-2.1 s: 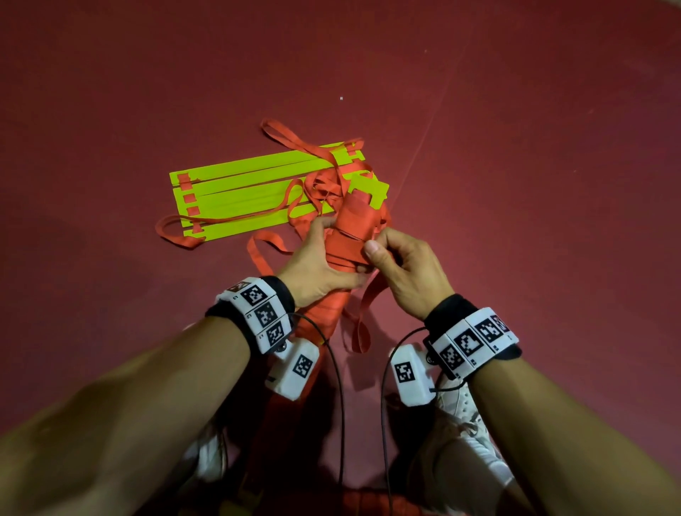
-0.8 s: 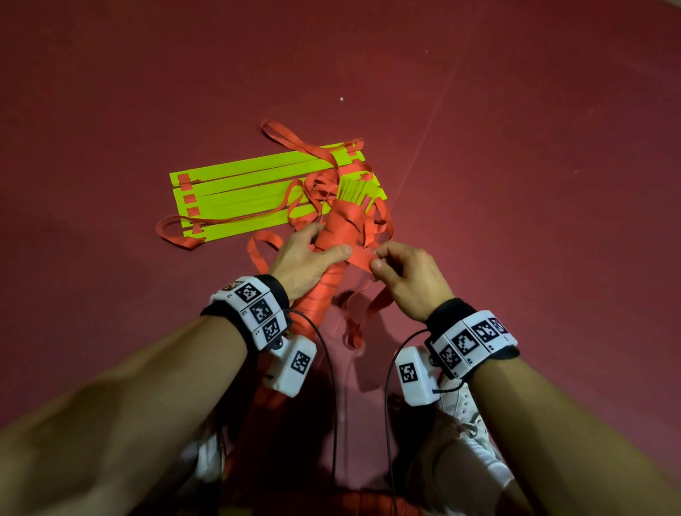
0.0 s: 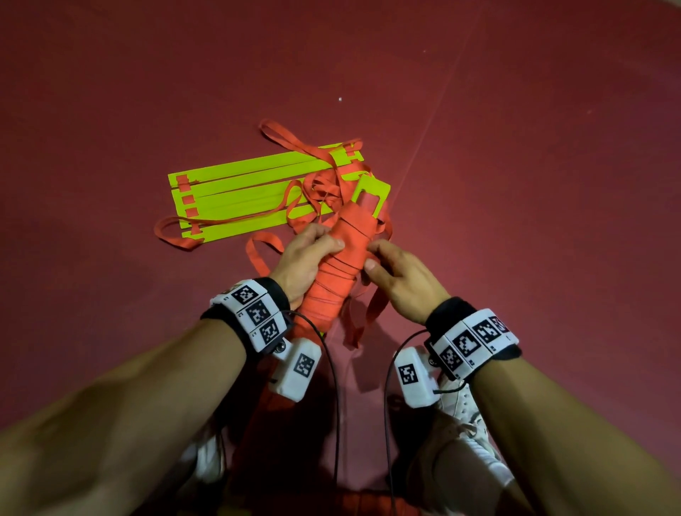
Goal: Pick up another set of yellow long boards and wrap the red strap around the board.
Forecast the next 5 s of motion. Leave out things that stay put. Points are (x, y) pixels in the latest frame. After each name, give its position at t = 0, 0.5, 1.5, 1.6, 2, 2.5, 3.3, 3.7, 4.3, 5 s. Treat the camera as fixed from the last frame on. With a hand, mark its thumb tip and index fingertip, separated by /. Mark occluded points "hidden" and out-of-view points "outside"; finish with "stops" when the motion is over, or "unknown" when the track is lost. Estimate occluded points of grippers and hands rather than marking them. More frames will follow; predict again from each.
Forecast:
left hand: (339, 243)/(337, 240) (340, 230)/(343, 235) (371, 243)/(355, 237) (365, 233)/(350, 229) (348, 235)/(343, 238) (343, 223)/(358, 229) (363, 257)/(361, 249) (336, 237)/(342, 236) (360, 250)/(352, 246) (363, 261)/(350, 234)
right hand: (362, 260)/(362, 263) (357, 253)/(373, 264) (357, 261)/(356, 252) (361, 259)/(371, 249) (366, 257)/(363, 254) (356, 252)/(374, 259) (363, 255)/(366, 251) (358, 262)/(365, 261) (357, 258)/(364, 260) (350, 264)/(355, 262)

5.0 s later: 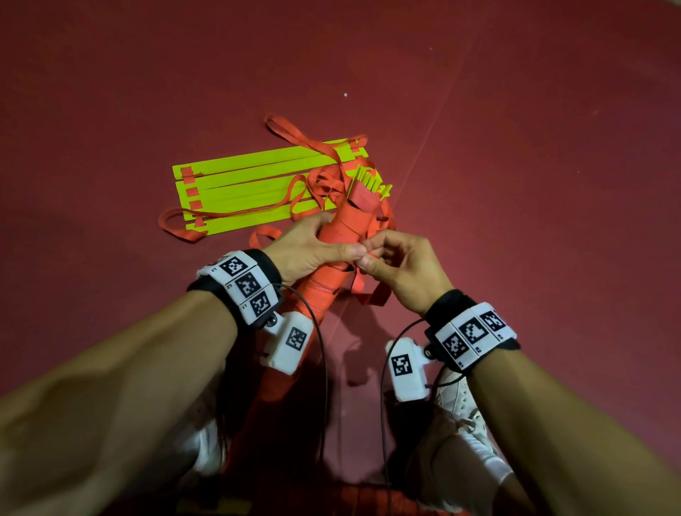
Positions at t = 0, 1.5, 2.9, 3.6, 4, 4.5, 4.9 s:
yellow board bundle wrapped in red strap: (317, 296) (320, 295) (327, 291) (333, 290) (328, 290) (320, 292) (325, 294)
left hand: (369, 256)/(355, 229) (348, 230)/(350, 222) (368, 235)/(367, 229) (366, 234)/(356, 210) (365, 233)/(354, 211) (356, 247)/(345, 221) (368, 251)/(358, 221)
right hand: (356, 258)/(361, 256) (350, 256)/(365, 277) (346, 251)/(353, 276) (349, 245)/(357, 271) (345, 254)/(349, 268) (348, 263)/(351, 259) (345, 263)/(342, 262)

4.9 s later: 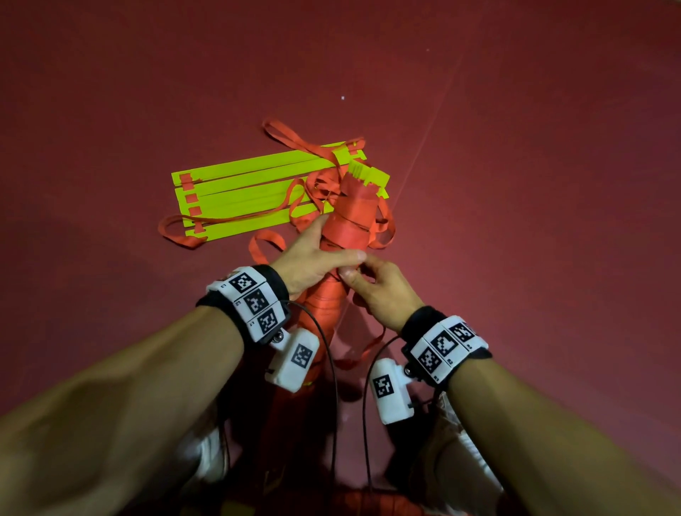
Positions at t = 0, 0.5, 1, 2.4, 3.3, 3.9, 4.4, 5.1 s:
left hand: (366, 255)/(355, 225) (337, 252)/(334, 233) (357, 273)/(339, 237) (338, 261)/(334, 243) (352, 271)/(336, 248) (352, 273)/(345, 250) (347, 265)/(334, 248) (355, 270)/(334, 243)
right hand: (343, 267)/(340, 266) (343, 280)/(341, 280) (342, 286)/(345, 283) (350, 279)/(359, 264) (343, 283)/(347, 280) (345, 285)/(347, 281) (348, 281)/(354, 277) (340, 281)/(349, 276)

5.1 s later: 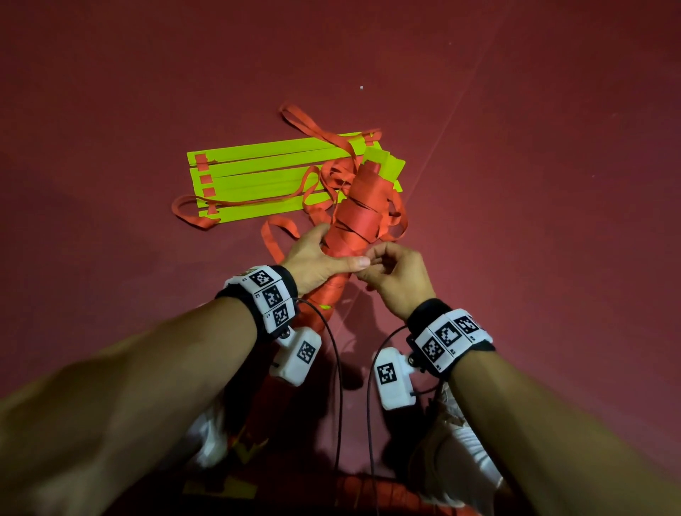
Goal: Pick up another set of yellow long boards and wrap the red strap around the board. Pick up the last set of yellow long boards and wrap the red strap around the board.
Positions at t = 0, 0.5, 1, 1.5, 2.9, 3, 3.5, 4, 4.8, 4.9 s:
yellow board bundle wrapped in red strap: (328, 288) (334, 287) (333, 254) (326, 307) (341, 336) (340, 333) (338, 341) stops
set of long yellow boards: (293, 177) (293, 177) (293, 177) (293, 177) (293, 177) (293, 177) (293, 177) (293, 177) (304, 184) (308, 187)
loose tangled red strap: (338, 177) (338, 177) (338, 177) (338, 177) (338, 177) (338, 177) (338, 177) (337, 155) (357, 175) (357, 175)
left hand: (374, 259)/(351, 232) (356, 271)/(357, 250) (326, 219)/(320, 208) (299, 282)/(294, 290) (280, 278)/(224, 294) (277, 269)/(245, 282) (284, 195)/(276, 189) (262, 197)/(260, 183) (283, 223)/(276, 202) (284, 223)/(278, 195)
right hand: (356, 270)/(366, 265) (348, 278)/(362, 265) (326, 280)/(344, 246) (337, 322)/(336, 298) (338, 317)/(337, 298) (331, 309)/(335, 292) (332, 226)/(346, 220) (290, 193)/(294, 184) (307, 220)/(300, 195) (309, 225)/(304, 198)

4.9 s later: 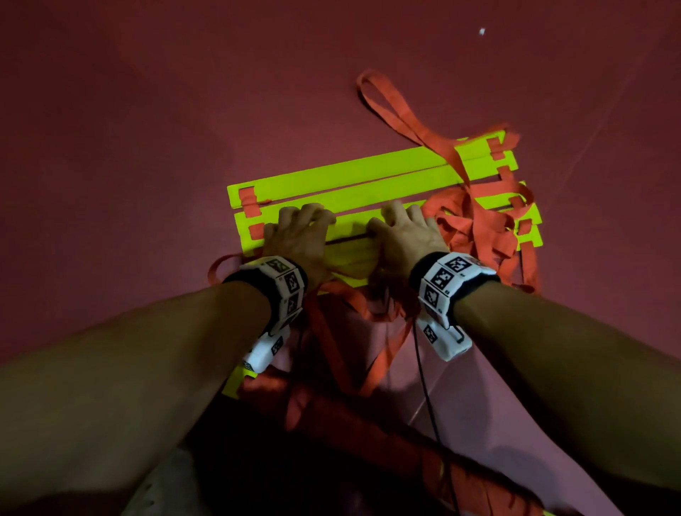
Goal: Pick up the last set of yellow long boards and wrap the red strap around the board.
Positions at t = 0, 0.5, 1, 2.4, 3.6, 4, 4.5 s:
set of long yellow boards: (379, 210) (403, 233) (413, 247) (416, 269) (457, 275) (492, 242) outside
loose tangled red strap: (470, 229) (470, 229) (470, 229) (540, 299) (478, 375) (577, 500) hidden
left hand: (337, 272)/(334, 226) (349, 284)/(335, 203) (360, 277)/(363, 236) (405, 292)/(386, 269) (423, 297)/(428, 256) (461, 280)/(475, 221) unknown
right hand: (374, 281)/(371, 232) (382, 297)/(392, 250) (401, 275)/(417, 240) (420, 297)/(417, 250) (468, 299)/(466, 265) (536, 301)/(541, 237) outside

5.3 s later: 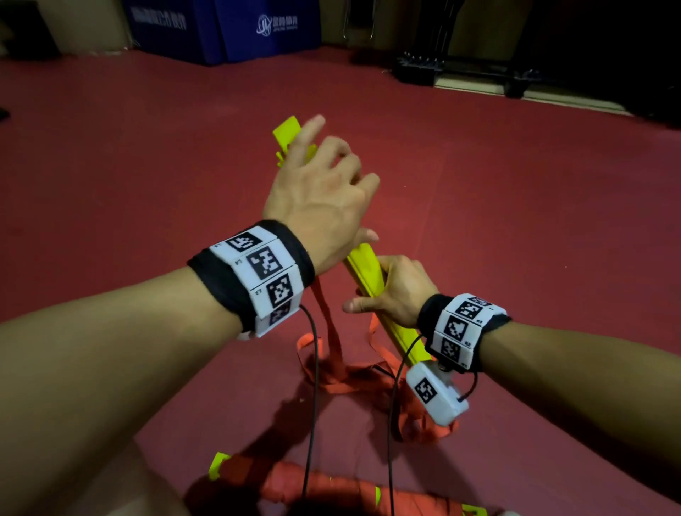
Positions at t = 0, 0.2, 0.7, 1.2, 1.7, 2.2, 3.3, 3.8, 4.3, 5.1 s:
set of long yellow boards: (364, 266) (365, 267) (366, 288) (359, 300) (357, 302) (364, 292) (388, 310) (377, 317) (374, 313) (385, 313)
left hand: (381, 238)/(361, 188) (370, 213)/(350, 165) (372, 245)/(369, 171) (375, 248)/(384, 179) (374, 242)/(382, 165) (376, 224)/(383, 164) (389, 262)/(373, 244) (385, 264)/(373, 231) (386, 255)/(401, 221) (384, 238)/(384, 238)
right hand: (339, 306)/(368, 289) (347, 320)/(377, 305) (342, 314)/(360, 303) (329, 270)/(349, 256) (344, 254)/(364, 242) (382, 241)/(388, 220) (398, 220)/(408, 221) (377, 259)/(376, 233) (383, 259)/(365, 230) (358, 256)/(382, 251)

